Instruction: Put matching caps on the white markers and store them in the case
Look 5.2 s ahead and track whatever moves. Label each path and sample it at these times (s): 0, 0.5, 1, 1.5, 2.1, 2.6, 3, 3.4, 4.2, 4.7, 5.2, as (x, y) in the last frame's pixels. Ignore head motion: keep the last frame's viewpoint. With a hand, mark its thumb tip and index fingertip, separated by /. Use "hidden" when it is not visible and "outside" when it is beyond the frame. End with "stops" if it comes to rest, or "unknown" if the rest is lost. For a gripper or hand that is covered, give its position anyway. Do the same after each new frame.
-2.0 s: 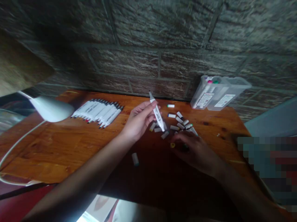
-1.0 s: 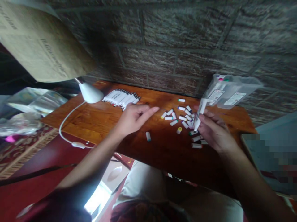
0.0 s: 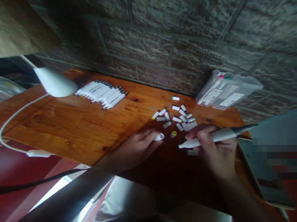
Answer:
white dual-tip marker: (213, 137) (198, 144) (204, 136) (203, 138) (226, 117) (231, 114) (234, 113) (229, 116) (223, 115) (237, 112) (223, 115)
white marker cap with teal end: (159, 137) (161, 138) (161, 136) (161, 136) (156, 130) stops
white marker cap with orange end: hidden hidden hidden hidden hidden hidden hidden (172, 147) (165, 136) stops
white marker cap with brown end: (182, 113) (182, 113) (182, 113) (182, 113) (182, 113) (182, 113) (182, 113) (182, 113) (182, 113) (185, 114) (189, 115)
left hand: (160, 144)/(160, 143) (161, 145)/(162, 143) (159, 140)/(165, 133) (158, 142)/(164, 135) (159, 135)/(158, 130) (183, 152)/(181, 143) (196, 158)/(195, 154) (171, 153)/(173, 145) (171, 131)/(170, 120) (179, 112)/(179, 116) (191, 121)/(193, 117)
right hand: (195, 131)/(191, 140) (177, 135)/(175, 134) (183, 134)/(182, 127) (180, 131)/(180, 126) (211, 110)/(209, 110) (221, 106)/(216, 109) (226, 106)/(217, 111) (225, 107)/(217, 121) (217, 107)/(211, 118) (236, 103)/(226, 119) (215, 108)/(207, 116)

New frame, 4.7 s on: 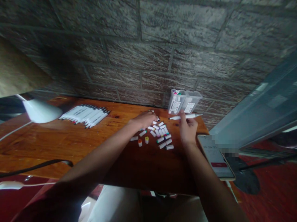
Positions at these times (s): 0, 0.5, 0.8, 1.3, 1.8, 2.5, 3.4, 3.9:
white dual-tip marker: (184, 117) (174, 120) (171, 122) (182, 120) (179, 121) (180, 121) (141, 112) (139, 112)
white marker cap with brown end: (156, 123) (156, 123) (157, 126) (174, 126) (173, 128) (174, 130) (134, 120) hidden
left hand: (153, 122)/(154, 126) (156, 127)/(158, 124) (159, 130)/(161, 128) (173, 128)/(173, 127) (130, 114)/(131, 115) (133, 117)/(133, 118) (135, 119)/(139, 116) (134, 118)/(137, 115)
right hand: (180, 111)/(180, 122) (168, 116)/(167, 122) (164, 120)/(165, 126) (175, 119)/(180, 128) (171, 120)/(175, 126) (176, 108)/(183, 120) (141, 108)/(144, 115) (159, 126)/(154, 126)

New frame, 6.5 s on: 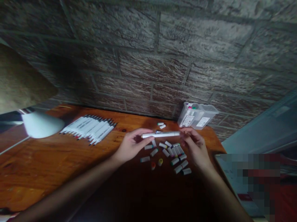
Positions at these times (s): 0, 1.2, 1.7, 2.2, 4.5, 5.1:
white dual-tip marker: (161, 134) (158, 131) (171, 131) (205, 103) hidden hidden
white marker cap with brown end: (146, 136) (142, 128) (154, 134) hidden hidden hidden
white marker cap with brown end: (176, 134) (174, 134) (189, 127) (216, 97) hidden hidden
left hand: (153, 139)/(152, 133) (148, 131)/(147, 128) (153, 142)/(153, 135) (146, 132)/(147, 131) (144, 137)/(148, 131) (147, 137)/(148, 129)
right hand: (180, 133)/(179, 131) (176, 136)/(176, 134) (191, 127)/(189, 126) (214, 95)/(217, 95) (185, 138)/(183, 138) (183, 137)/(181, 136)

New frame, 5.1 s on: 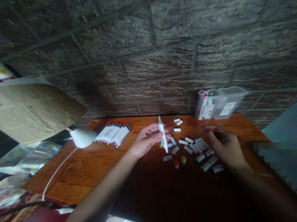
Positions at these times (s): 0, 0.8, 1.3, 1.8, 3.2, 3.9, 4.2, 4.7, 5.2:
white marker cap with orange end: (176, 165) (176, 165) (176, 165) hidden (178, 158) (173, 139) (174, 140) (171, 138) (173, 140)
white dual-tip marker: (163, 134) (159, 130) (168, 138) (174, 145) (203, 127) (215, 142) (209, 150) (215, 146) (216, 153)
left hand: (164, 135)/(164, 127) (158, 127)/(157, 123) (168, 139)/(167, 132) (173, 138)/(174, 137) (178, 162)/(182, 159) (172, 138)/(174, 135) (173, 140)/(176, 136) (170, 137)/(173, 137) (170, 137)/(173, 136)
right hand: (205, 130)/(203, 130) (200, 133)/(199, 134) (189, 142)/(195, 145) (176, 156)/(184, 157) (204, 134)/(198, 134) (197, 143)/(196, 138) (191, 152)/(188, 145) (198, 145)/(197, 142) (194, 149)/(192, 144)

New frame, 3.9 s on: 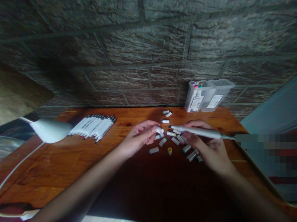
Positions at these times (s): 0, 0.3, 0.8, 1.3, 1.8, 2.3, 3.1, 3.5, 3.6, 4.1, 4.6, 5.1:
white marker cap with orange end: (160, 131) (161, 132) (157, 130) (159, 132) (164, 135) (160, 134) (164, 152) stops
white dual-tip marker: (202, 133) (196, 142) (202, 137) (202, 144) (193, 146) (207, 144) (211, 124) (208, 125) (209, 125) (214, 122) (200, 125) (199, 126)
white marker cap with dark blue end: (166, 121) (166, 121) (166, 121) (166, 121) (166, 121) (166, 121) (166, 121) (166, 121) (166, 121) (166, 122) (166, 124) (176, 128)
left hand: (158, 130)/(161, 127) (159, 132)/(162, 128) (156, 129)/(159, 128) (156, 129)/(160, 127) (160, 134)/(164, 132) (158, 132)/(162, 131) (165, 156)/(167, 153) (165, 159)/(167, 148) (161, 147)/(162, 140) (169, 122)/(170, 123) (169, 128)/(168, 123) (179, 132)/(181, 127)
right hand: (184, 134)/(183, 129) (178, 144)/(175, 137) (184, 137)/(184, 133) (181, 141)/(179, 135) (177, 144)/(175, 138) (185, 139)/(182, 134) (198, 118)/(198, 120) (194, 120)/(196, 121) (195, 119)/(196, 121) (202, 116)/(202, 117) (190, 121)/(190, 127) (189, 124)/(188, 126)

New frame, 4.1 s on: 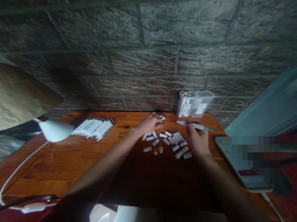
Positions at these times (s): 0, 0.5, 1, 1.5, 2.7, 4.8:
white dual-tip marker: (195, 126) (184, 128) (183, 129) (199, 124) (152, 132) (158, 145)
white marker cap with dark blue end: (158, 126) (158, 126) (166, 130) (190, 131) hidden (144, 146)
left hand: (162, 126)/(163, 126) (160, 130)/(160, 126) (168, 133)/(170, 130) (183, 128)/(185, 128) (153, 136)/(156, 131) (157, 151)/(161, 151)
right hand: (186, 120)/(187, 122) (176, 124)/(177, 129) (175, 127)/(175, 129) (192, 124)/(197, 131) (158, 104)/(165, 120) (169, 113)/(168, 132)

